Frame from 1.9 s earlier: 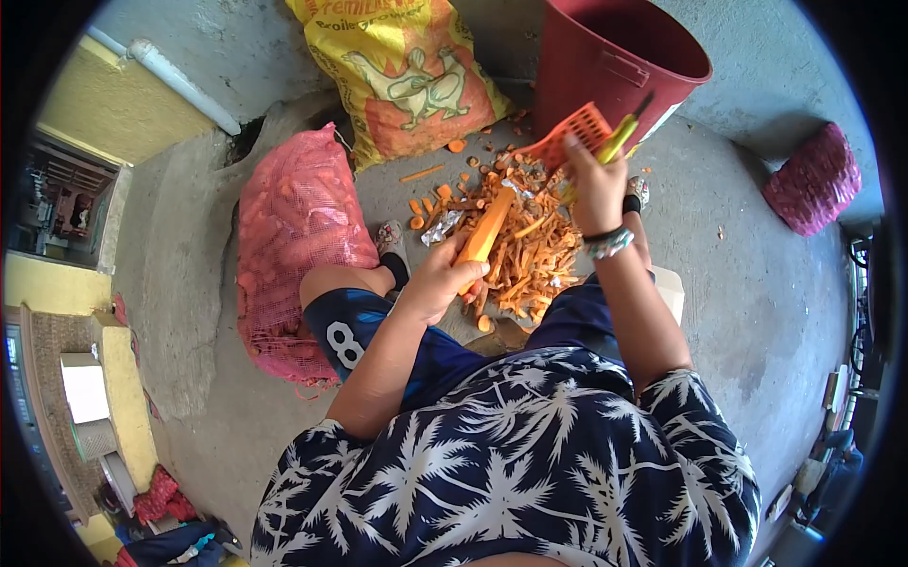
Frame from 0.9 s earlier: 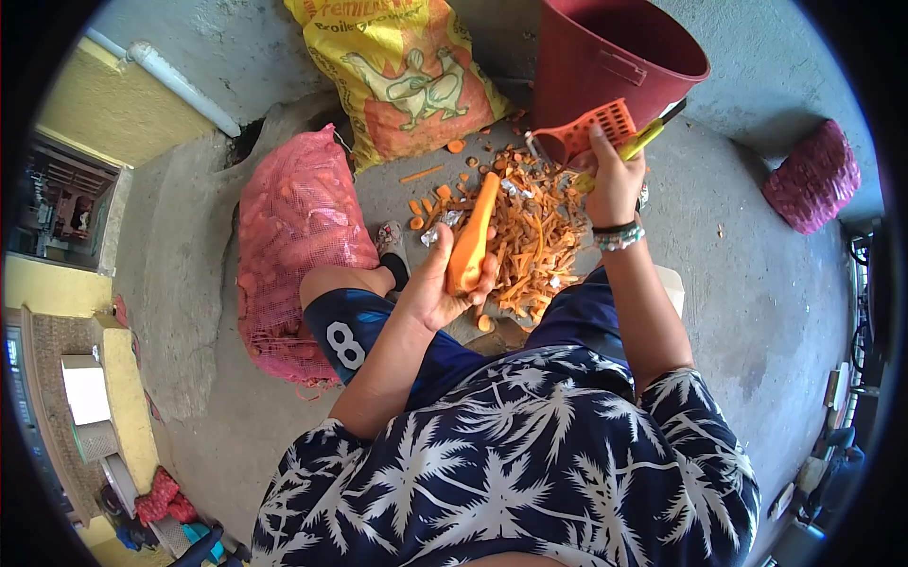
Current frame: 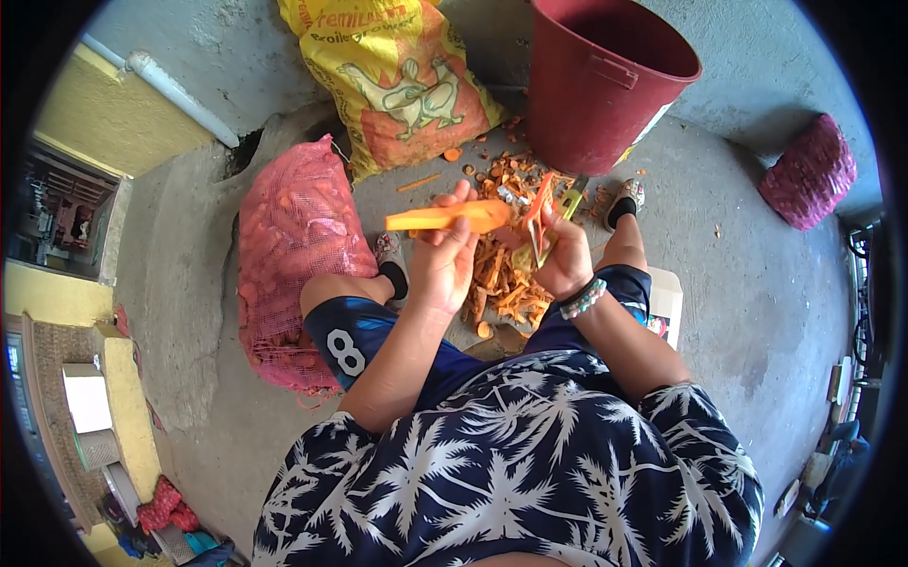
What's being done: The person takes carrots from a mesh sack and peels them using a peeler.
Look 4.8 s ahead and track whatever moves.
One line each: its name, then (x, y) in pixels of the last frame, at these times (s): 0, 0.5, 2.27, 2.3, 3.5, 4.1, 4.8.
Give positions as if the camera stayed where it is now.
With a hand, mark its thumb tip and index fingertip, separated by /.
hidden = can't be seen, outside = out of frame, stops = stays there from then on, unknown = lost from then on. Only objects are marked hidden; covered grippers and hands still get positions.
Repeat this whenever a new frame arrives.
long tapered carrot: (451, 217) (472, 266) (459, 265) (460, 265) hidden hidden hidden
orange peeler with grater: (538, 213) (505, 195) (548, 153) (552, 154) (546, 253) (556, 268) (536, 275)
yellow-green handled knife: (565, 210) (543, 179) (588, 149) (597, 149) (563, 235) (570, 249) (547, 252)
left hand: (461, 221)/(453, 195) (475, 274)/(485, 252) (465, 273)/(464, 272) (465, 276)/(468, 270) (290, 257)/(265, 223) (312, 316)/(311, 315) (324, 306)/(327, 308)
right hand: (546, 208)/(534, 202) (524, 185)/(516, 179) (537, 156)/(544, 148) (546, 153)/(552, 148) (546, 250)/(551, 249) (549, 266)/(554, 259) (536, 269)/(549, 266)

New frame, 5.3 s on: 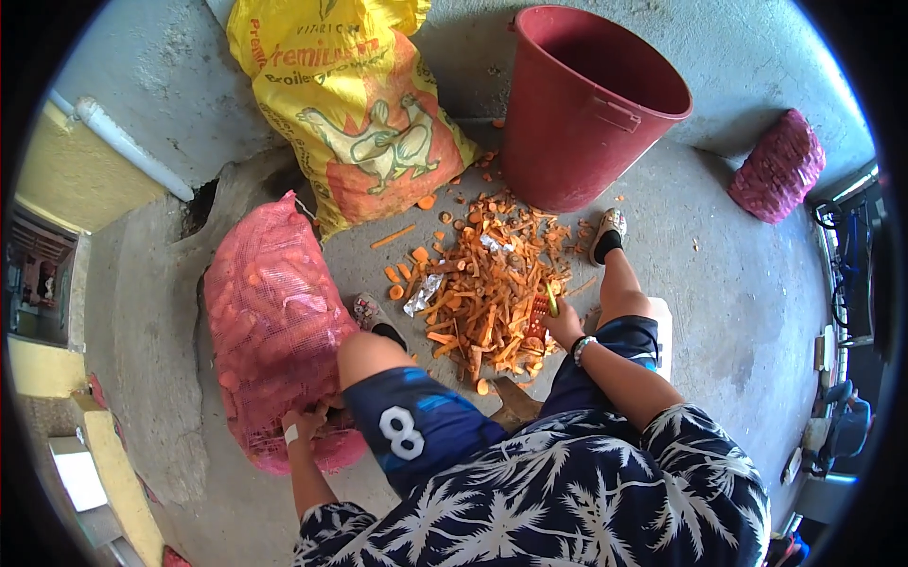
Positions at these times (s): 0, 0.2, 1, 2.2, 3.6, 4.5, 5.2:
short thick carrot: hidden (280, 422) (502, 348) (449, 289) (473, 297) (480, 311) (500, 350)
orange peeler with grater: (538, 326) (540, 302) (583, 354) (495, 327) (503, 333) (531, 333) (528, 325)
yellow-green handled knife: (552, 299) (555, 286) (585, 324) (482, 292) (507, 294) (512, 309) (509, 305)
left hand: (319, 417)/(309, 422) (279, 427)/(267, 412) (516, 369)/(504, 317) (418, 277)/(430, 285) (457, 290)/(466, 281) (497, 336)/(488, 310) (511, 395)/(521, 368)
right hand: (539, 318)/(551, 313) (538, 305)/(543, 297) (594, 344)/(596, 324) (490, 312)/(490, 297) (506, 320)/(511, 310) (523, 322)/(527, 303) (521, 322)/(515, 299)

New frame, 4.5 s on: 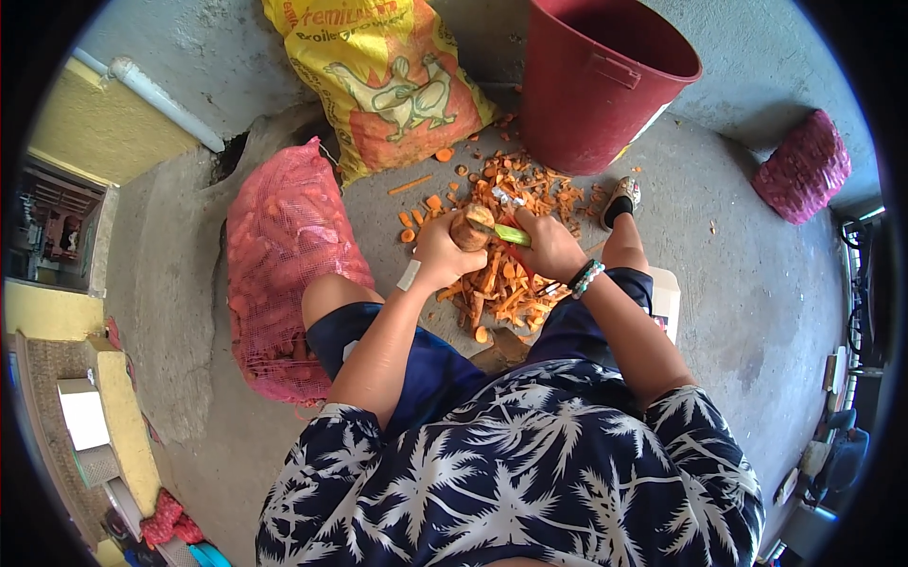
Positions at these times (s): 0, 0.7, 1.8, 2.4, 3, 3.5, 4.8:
short thick carrot: (471, 228) (482, 261) (477, 237) (472, 229) (465, 221) (469, 232) (457, 220)
orange peeler with grater: (521, 258) (519, 252) (529, 185) (503, 184) (514, 185) (555, 144) (502, 190)
yellow-green handled knife: (504, 232) (502, 230) (570, 176) (542, 168) (555, 177) (589, 138) (542, 183)
left hand: (485, 253)/(480, 229) (489, 306)/(502, 282) (459, 205)/(479, 207) (438, 188)/(471, 194) (427, 186)/(471, 195) (438, 196)/(474, 210) (428, 201)/(465, 197)
right hand: (513, 245)/(519, 229) (511, 247)/(509, 226) (534, 183)/(537, 176) (500, 191)/(517, 171) (509, 189)/(528, 170) (540, 150)/(555, 143) (499, 195)/(517, 179)

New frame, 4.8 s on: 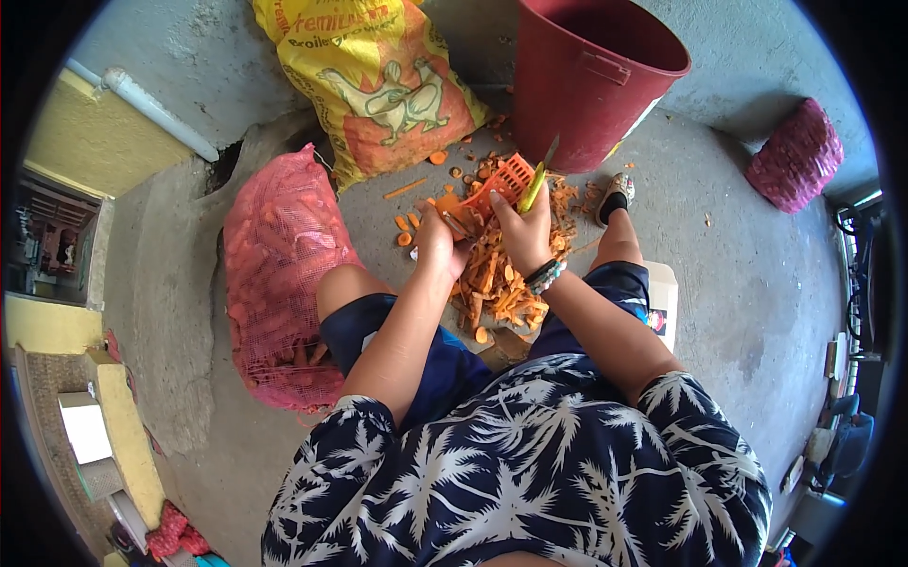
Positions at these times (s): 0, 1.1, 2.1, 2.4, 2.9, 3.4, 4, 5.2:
short thick carrot: (454, 220) (455, 221) (470, 228) (454, 219) (471, 231) (452, 224) (452, 227) (459, 229)
orange peeler with grater: (498, 189) (480, 162) (510, 151) (508, 176) (523, 145) (500, 188) stops
yellow-green handled knife: (538, 180) (512, 147) (541, 138) (546, 173) (555, 141) (538, 184) stops
left hand: (425, 201)/(462, 197) (426, 184)/(455, 190) (444, 195)/(475, 209) (429, 190)/(467, 198) (442, 192)/(477, 208) (418, 193)/(458, 196) (424, 199)/(457, 199) (428, 197)/(466, 201)
right hand: (495, 193)/(513, 177) (482, 164)/(494, 140) (507, 155)/(518, 140) (506, 178)/(522, 169) (520, 151)/(530, 142) (500, 191)/(518, 177) (497, 192)/(514, 178) (497, 188)/(514, 167)

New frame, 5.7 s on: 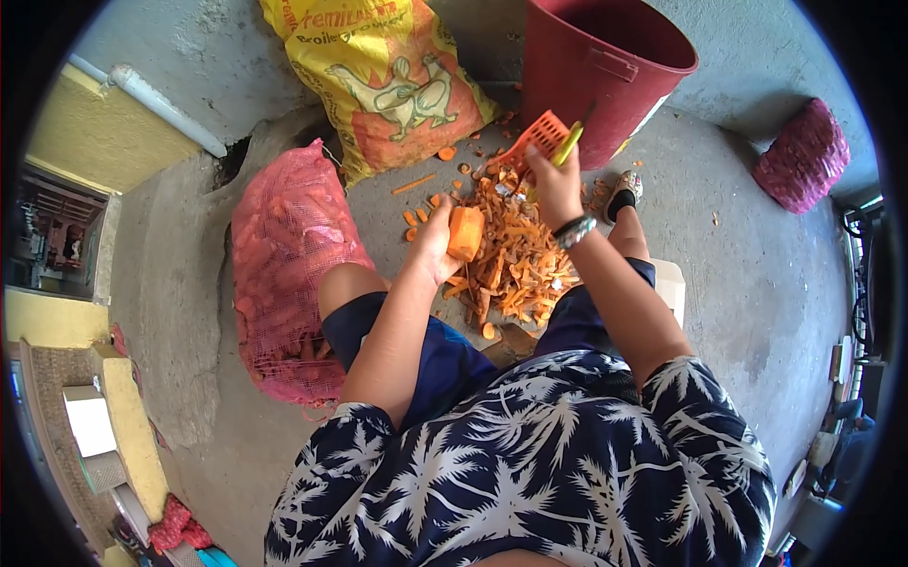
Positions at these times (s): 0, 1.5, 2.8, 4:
short thick carrot: (464, 232) (486, 217) (560, 22) hidden
orange peeler with grater: (533, 143) (524, 154) (554, 236) (558, 260)
yellow-green handled knife: (570, 139) (568, 138) (565, 221) (566, 239)
left hand: (451, 196)/(478, 206) (509, 233)/(501, 208) (578, 66)/(525, 43) (295, 303)/(297, 303)
right hand: (528, 148)/(539, 133) (525, 156)/(536, 127) (560, 238)/(566, 228) (556, 257)/(559, 247)

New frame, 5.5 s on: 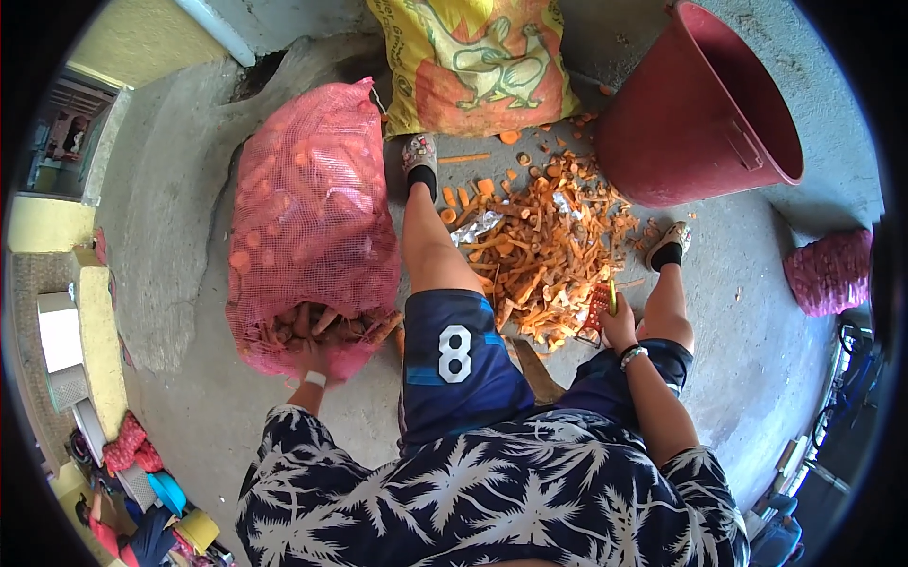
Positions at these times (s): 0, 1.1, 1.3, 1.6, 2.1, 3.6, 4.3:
large knobbly carrot: hidden hidden hidden hidden hidden (572, 308) (555, 227)
orange peeler with grater: (597, 309) (585, 297) (594, 303) (592, 302) (587, 301) (612, 332) (588, 309)
red mesh sack of carrots: (315, 227) (323, 229) (331, 231) (331, 232) (327, 236) (356, 266) (356, 266)
left hand: (331, 358)/(314, 336) (384, 353)/(383, 351) (376, 309)/(371, 304) (371, 330)/(356, 308) (373, 329)/(369, 316) (558, 351)/(563, 310) (553, 221)/(556, 219)
right hand: (601, 311)/(608, 302) (587, 298)/(596, 288) (593, 304)/(601, 292) (593, 304)/(603, 293) (594, 303)/(603, 296) (614, 322)/(608, 301) (585, 302)/(581, 300)

